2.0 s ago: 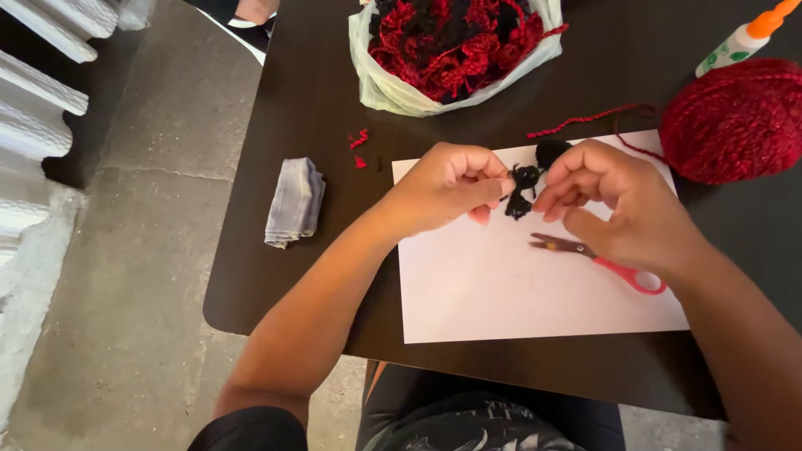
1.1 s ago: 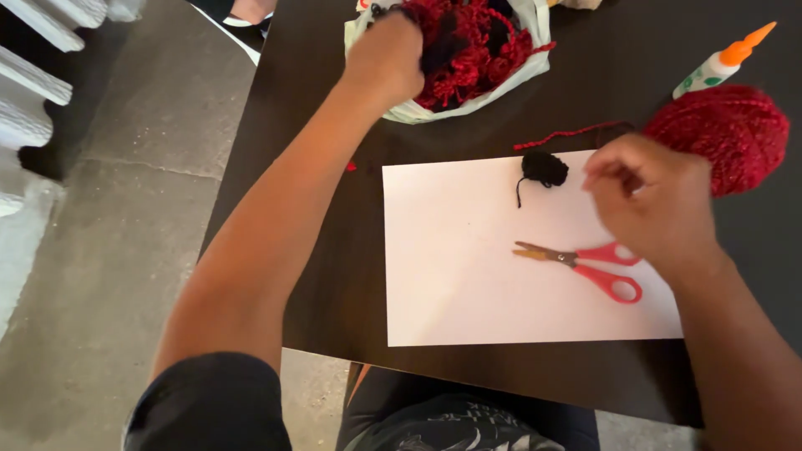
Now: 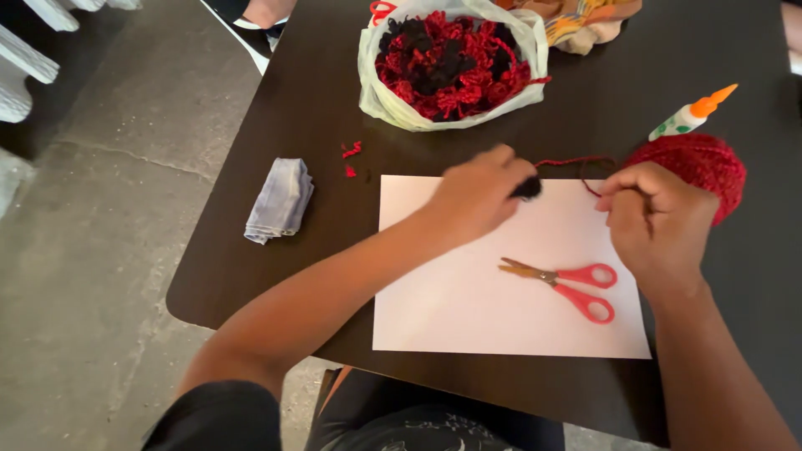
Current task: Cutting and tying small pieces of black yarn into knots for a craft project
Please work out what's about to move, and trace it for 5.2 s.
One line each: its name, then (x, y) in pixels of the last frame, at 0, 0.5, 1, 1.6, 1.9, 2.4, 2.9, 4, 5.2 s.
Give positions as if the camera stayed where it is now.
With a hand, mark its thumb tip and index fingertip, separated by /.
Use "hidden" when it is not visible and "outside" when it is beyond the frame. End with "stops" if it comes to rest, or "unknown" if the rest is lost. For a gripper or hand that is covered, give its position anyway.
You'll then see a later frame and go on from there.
small black yarn ball: (528, 188) (462, 166) (504, 206) (543, 205) (554, 224) (561, 228) hidden hidden (537, 204)
looped black yarn piece: hidden hidden hidden (511, 202) (498, 190) (518, 190) (521, 213) (528, 224) (511, 193)
left hand: (513, 203)/(528, 177) (471, 179)/(470, 152) (505, 218)/(513, 191) (482, 200)/(493, 201) (455, 178)/(467, 182) (397, 110)/(408, 118) (504, 212)/(501, 218) (512, 257)/(531, 243) (508, 222)/(528, 174)
right hand: (637, 194)/(603, 194) (621, 196)/(591, 200) (513, 219)/(518, 175) (540, 219)/(567, 189) (551, 245)/(536, 237) (563, 229)/(565, 235) (534, 206)/(533, 217) (544, 198)/(539, 200) (514, 230)/(513, 234)

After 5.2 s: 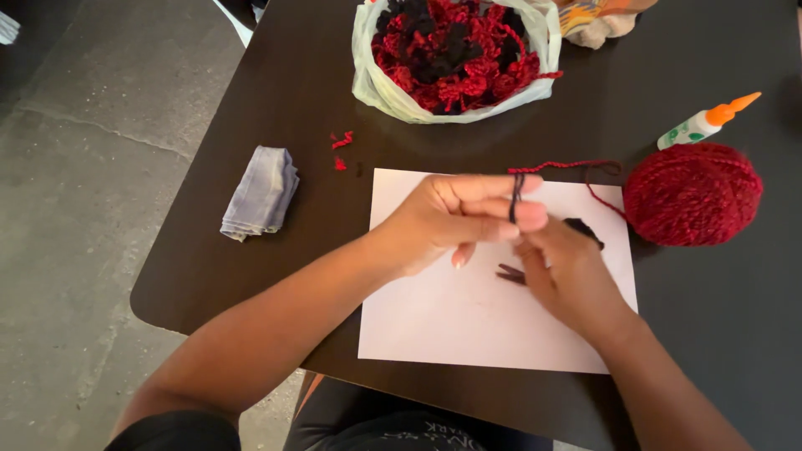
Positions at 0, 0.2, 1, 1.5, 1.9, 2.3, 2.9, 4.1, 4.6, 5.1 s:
red-handled scissors: (516, 276) (516, 276) (516, 276) (516, 276) (516, 276) (516, 276) (516, 276) (516, 276) (555, 291) (547, 280)
looped black yarn piece: (516, 199) (506, 187) (509, 184) (529, 246) (519, 204) (514, 211) (515, 195) (482, 201) (462, 197) (471, 209)
left hand: (515, 233)/(538, 180) (496, 213)/(522, 165) (502, 214)/(526, 161) (494, 263)/(544, 241) (510, 233)/(541, 181) (487, 228)/(524, 197) (509, 223)/(537, 165) (487, 178)/(501, 196) (469, 175)/(479, 193) (476, 192)/(477, 218)
right hand: (517, 237)/(515, 242) (497, 252)/(500, 257) (512, 246)/(508, 248) (555, 212)/(550, 206) (529, 233)/(526, 229) (535, 229)/(521, 225) (507, 243)/(508, 236) (564, 228)/(572, 235) (603, 313)/(614, 313) (592, 305)/(593, 295)

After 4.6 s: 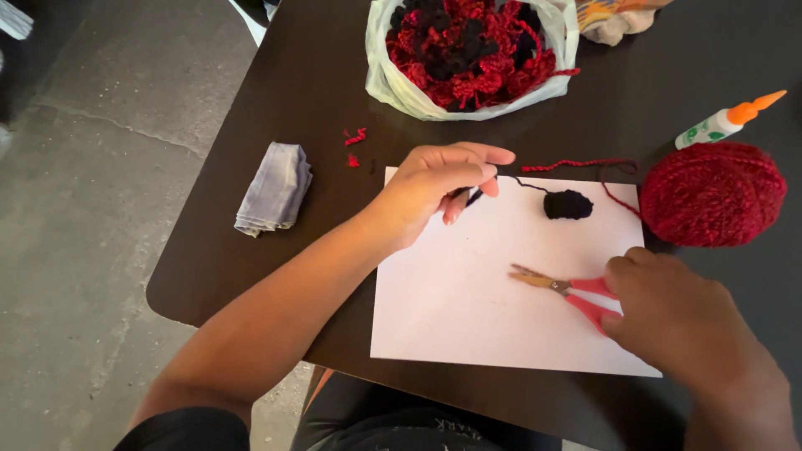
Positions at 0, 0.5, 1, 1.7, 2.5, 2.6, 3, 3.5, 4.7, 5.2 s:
red-handled scissors: (568, 289) (561, 279) (550, 270) (543, 261) (554, 283) (554, 283) (502, 273) stops
looped black yarn piece: (477, 194) (487, 206) (498, 209) (516, 219) (497, 192) (497, 192) (524, 215) (506, 211) (530, 234) (535, 223)
left hand: (484, 172)/(494, 190) (493, 189)/(493, 215) (497, 196)/(503, 223) (511, 222)/(510, 241) (483, 193)/(495, 218) (487, 194)/(496, 218) (513, 222)/(532, 236) (511, 190)/(524, 196) (538, 209)/(555, 218) (536, 196)/(555, 209)
right hand: (617, 313)/(629, 312) (606, 304)/(607, 295) (564, 335)/(530, 343) (550, 317)/(538, 335) (593, 314)/(603, 307) (595, 314)/(602, 316) (507, 267)/(518, 210) (587, 221)/(581, 236) (535, 219)/(550, 192) (522, 236)/(550, 192)

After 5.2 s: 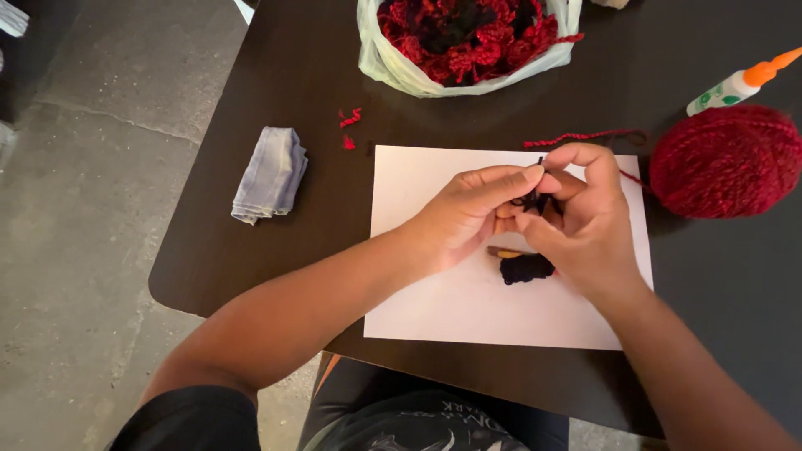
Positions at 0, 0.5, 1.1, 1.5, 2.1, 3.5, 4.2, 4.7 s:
red-handled scissors: (505, 253) (505, 253) (505, 253) (505, 253) (505, 253) (551, 263) (573, 239) (557, 225)
looped black yarn piece: (534, 200) (534, 203) (531, 202) (527, 178) (529, 181) (483, 158) (475, 128) (481, 132)
left hand: (534, 172)/(556, 184) (526, 161)/(557, 172) (523, 162)/(553, 164) (529, 154)/(545, 156) (535, 174)/(540, 172) (497, 155)/(490, 161) (487, 126)/(482, 132) (492, 134)/(491, 133)
right hand: (521, 214)/(549, 167) (512, 196)/(508, 200) (516, 199)/(514, 193) (539, 185)/(540, 193) (575, 169)/(571, 180) (590, 291)/(600, 281) (576, 292)/(566, 317) (595, 273)/(556, 313)

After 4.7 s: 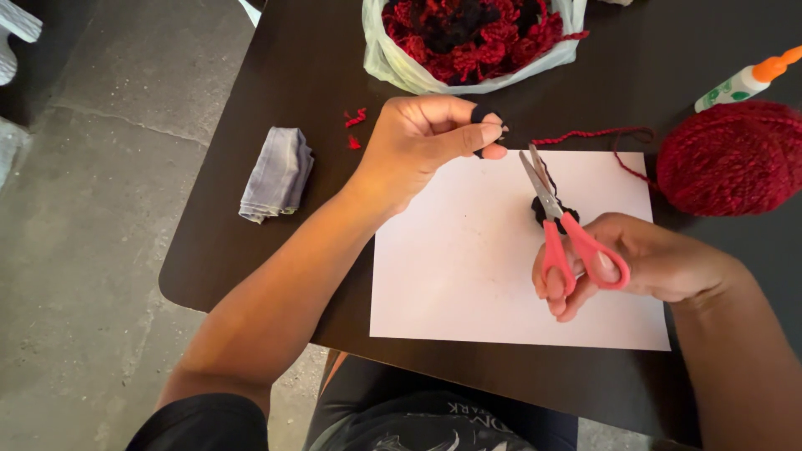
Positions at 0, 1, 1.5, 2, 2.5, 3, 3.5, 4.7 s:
red-handled scissors: (560, 222) (509, 268) (506, 286) stops
looped black yarn piece: (484, 129) (480, 130) (507, 152) (526, 174) (525, 171) (528, 177) (530, 180) (523, 186)
left hand: (495, 131)/(494, 130) (495, 128)/(486, 140) (515, 156)/(500, 170) (529, 181)/(514, 193) (528, 173)/(514, 182) (532, 185)/(508, 190) (531, 187)/(513, 193) (530, 177)/(522, 193)
right hand: (599, 270)/(561, 310) (553, 297)/(570, 279) (552, 298)/(557, 307) (551, 187)/(553, 194) (553, 186)/(555, 197) (556, 187)/(558, 201) (557, 190)/(558, 204) (579, 180)/(557, 187)

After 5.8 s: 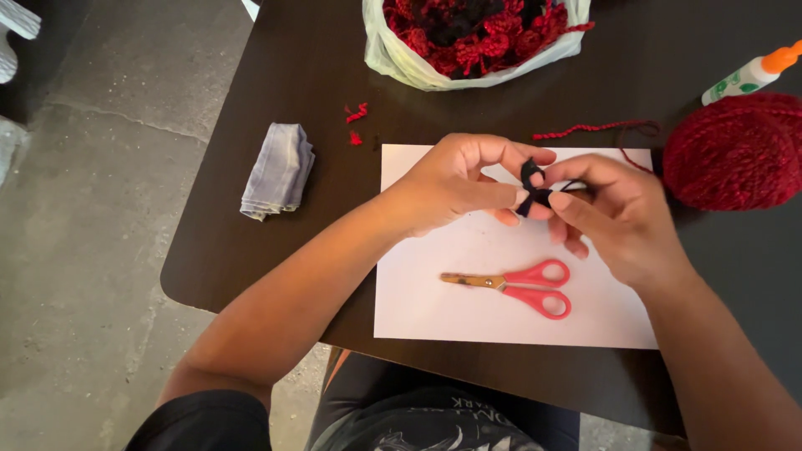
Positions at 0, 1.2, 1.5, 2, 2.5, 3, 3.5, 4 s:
looped black yarn piece: (531, 188) (545, 177) (549, 172) (547, 171) (545, 161) (542, 164) (546, 170) (528, 156)
left hand: (522, 199)/(536, 189) (529, 175)/(529, 176) (507, 160)/(508, 164) (528, 181)/(540, 170) (519, 170)/(512, 188) (532, 177)/(534, 166) (525, 174)/(519, 179) (509, 146)/(507, 153)
right hand: (553, 196)/(545, 183) (553, 179)/(558, 198) (561, 174)/(564, 191) (550, 179)/(544, 194) (552, 184)/(535, 185) (552, 186)/(529, 195) (553, 186)/(539, 203) (555, 188)/(548, 189)

